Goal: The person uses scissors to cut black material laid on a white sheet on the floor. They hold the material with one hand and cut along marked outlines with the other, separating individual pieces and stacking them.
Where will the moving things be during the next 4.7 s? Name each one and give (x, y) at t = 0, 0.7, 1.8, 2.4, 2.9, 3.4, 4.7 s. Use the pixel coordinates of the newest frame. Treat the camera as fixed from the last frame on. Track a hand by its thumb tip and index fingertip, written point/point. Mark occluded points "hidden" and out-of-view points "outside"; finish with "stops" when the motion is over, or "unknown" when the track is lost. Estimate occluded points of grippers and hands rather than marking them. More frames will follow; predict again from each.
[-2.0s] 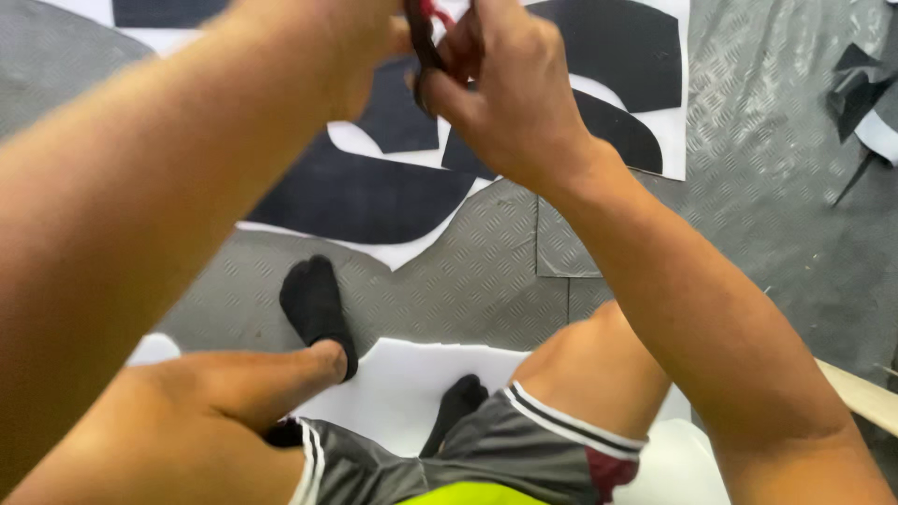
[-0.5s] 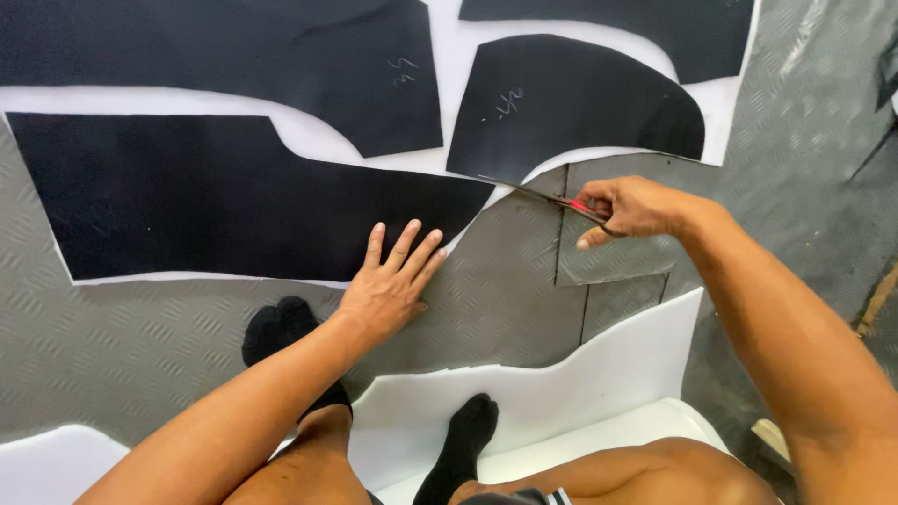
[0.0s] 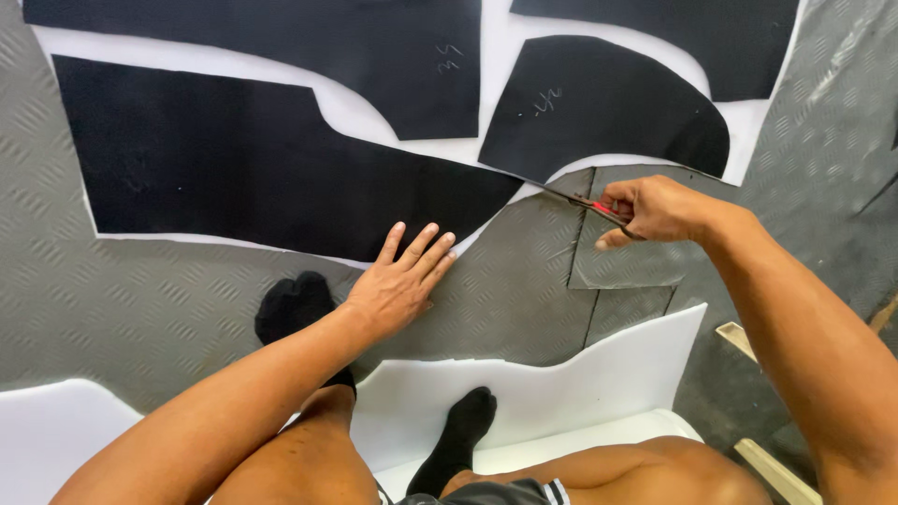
red-handled scissors: (586, 205) (520, 179) (394, 163) (374, 95) (314, 66) (166, 40) (770, 191)
left hand: (430, 304)/(454, 251) (421, 291)/(453, 254) (425, 297)/(447, 263) (427, 298)/(456, 258) (287, 191)/(247, 136) (309, 200)/(269, 144) (627, 195)/(637, 141)
right hand: (599, 253)/(614, 226) (533, 230)/(552, 199) (393, 220)/(421, 194) (385, 156)/(418, 124) (346, 132)/(367, 87) (207, 105)/(225, 54) (774, 229)/(766, 208)

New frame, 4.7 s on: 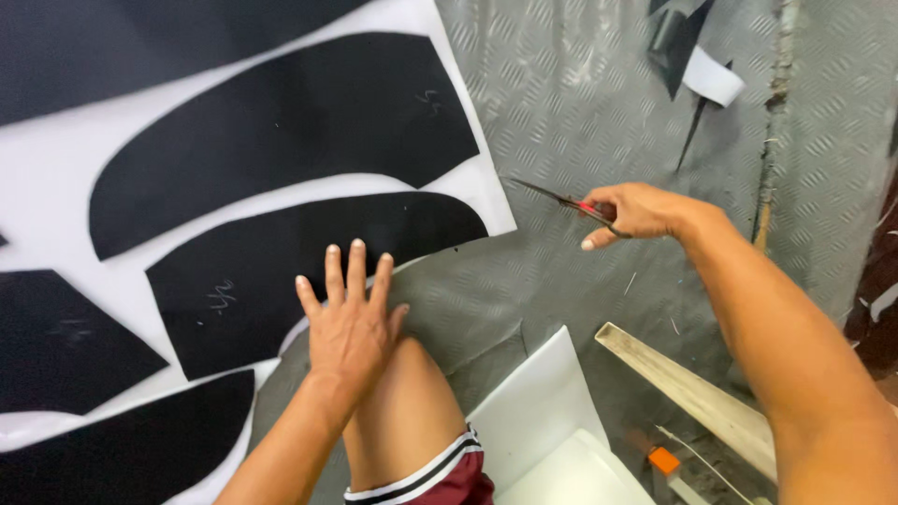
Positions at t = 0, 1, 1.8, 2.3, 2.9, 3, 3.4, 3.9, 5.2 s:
red-handled scissors: (575, 205) (575, 219) (518, 196) (489, 191) (426, 184) (408, 185) (345, 183) (280, 188) (144, 196)
left hand: (403, 311)/(385, 257) (403, 307)/(386, 259) (404, 303)/(388, 255) (409, 300)/(393, 250) (410, 294)/(396, 243) (409, 293)/(396, 242) (410, 284)/(400, 236) (424, 277)/(409, 232) (249, 397)/(223, 383)
right hand: (588, 250)/(584, 217) (604, 263)/(593, 239) (547, 248)/(562, 207) (517, 242)/(529, 203) (465, 235)/(471, 186) (449, 234)/(459, 185) (399, 225)/(410, 173) (350, 221)/(356, 164) (211, 159)/(171, 126)

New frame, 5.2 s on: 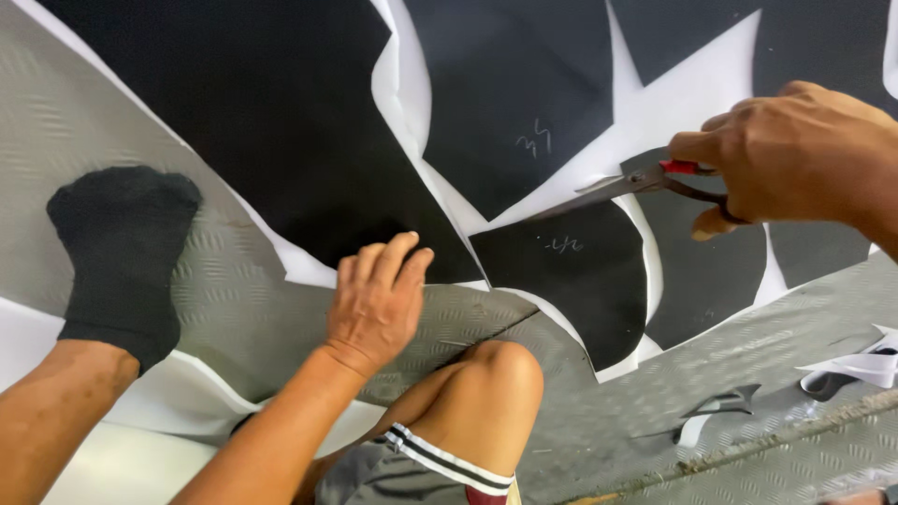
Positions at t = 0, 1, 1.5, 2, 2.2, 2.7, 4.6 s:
red-handled scissors: (645, 173) (547, 222) (691, 394) (553, 431) (547, 427) (541, 425) hidden
long notched black piece on white backing: (274, 112) (247, 114) (211, 71) (211, 71) (211, 71) (211, 71) (318, 21)
short curved black piece on white backing: (582, 274) (582, 274) (579, 280) (608, 310) (580, 293) (583, 302) (190, 59)
left hand: (421, 282)/(429, 253) (379, 284)/(384, 271) (472, 257)/(454, 284) (497, 237)/(489, 189) (481, 220)/(457, 171) (475, 223)/(435, 183) outside
right hand: (698, 238)/(697, 174) (590, 262)/(585, 218) (628, 380)/(654, 393) (529, 401)/(531, 415) (523, 409)/(527, 411) (587, 343)/(600, 352) unknown

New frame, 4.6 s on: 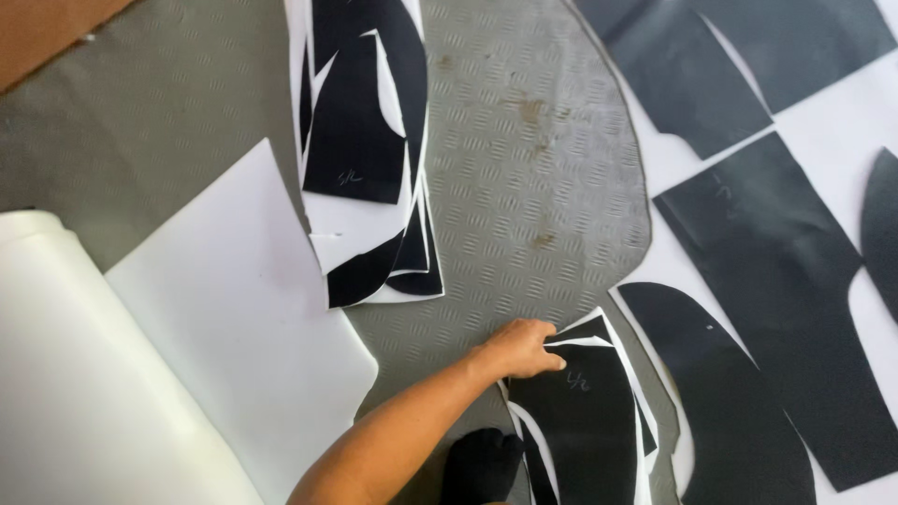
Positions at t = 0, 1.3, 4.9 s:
long notched black piece on white backing: (640, 421) (425, 260) hidden
short curved black piece on white backing: (578, 428) (363, 150) hidden
left hand: (561, 365)/(551, 339) (350, 152)/(306, 155) (593, 256)/(587, 217)

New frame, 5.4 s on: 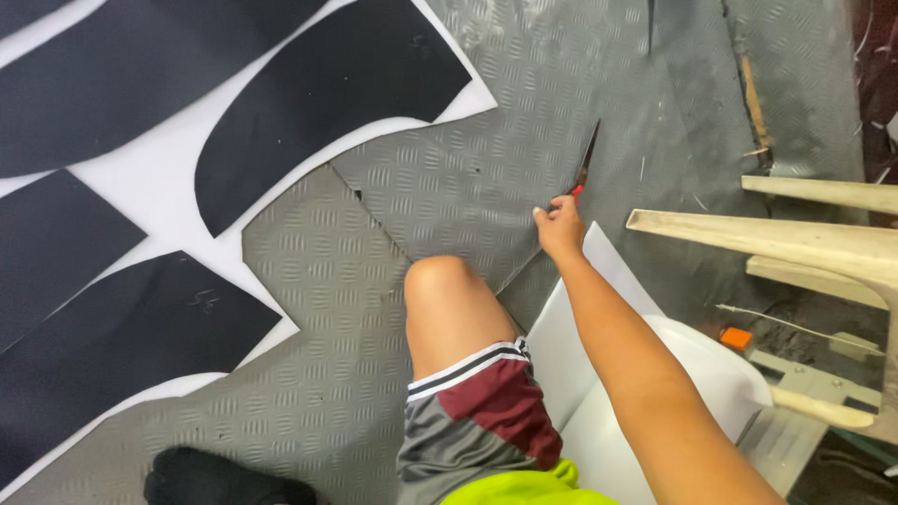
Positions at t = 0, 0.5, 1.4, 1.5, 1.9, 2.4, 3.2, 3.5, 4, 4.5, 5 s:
red-handled scissors: (581, 177) (584, 180) (339, 254) (304, 256) (256, 249) (174, 239) (58, 274) (43, 286) outside outside outside
long rounded black piece on white backing: (119, 344) (119, 344) (119, 344) (119, 344) (119, 344) (119, 344) (119, 344) (119, 344) (119, 344) (119, 344) (94, 440)
right hand: (533, 195)/(556, 186) (552, 196)/(564, 209) (410, 283)/(402, 257) (376, 288)/(371, 260) (335, 282)/(345, 254) (287, 268)/(292, 221) (194, 275)/(196, 226) (184, 287)/(176, 233) (106, 330)/(98, 280) outside outside

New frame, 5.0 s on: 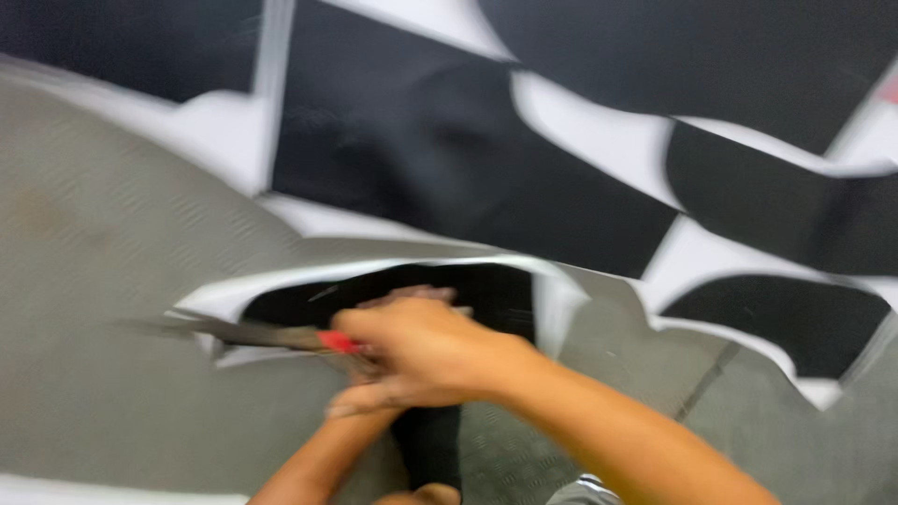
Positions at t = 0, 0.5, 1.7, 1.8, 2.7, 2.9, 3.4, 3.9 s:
red-handled scissors: (302, 338) (574, 381) (601, 317) (601, 320) (669, 267) (712, 271) (739, 245) (703, 220)
long rounded black piece on white backing: (400, 288) (225, 310) (304, 319) stops
left hand: (426, 346)/(420, 307) (276, 262)/(242, 244) (578, 263)/(601, 224) (580, 264)/(603, 225) (604, 264)/(630, 222) (612, 264)/(637, 222) (617, 262)/(633, 226) (611, 259)/(626, 226)
right hand: (341, 425)/(360, 355) (544, 418)/(555, 405) (567, 361)/(573, 355) (571, 356)/(576, 354) (631, 307)/(633, 301) (705, 335)/(698, 306) (749, 305)/(767, 283) (709, 289)/(719, 250)

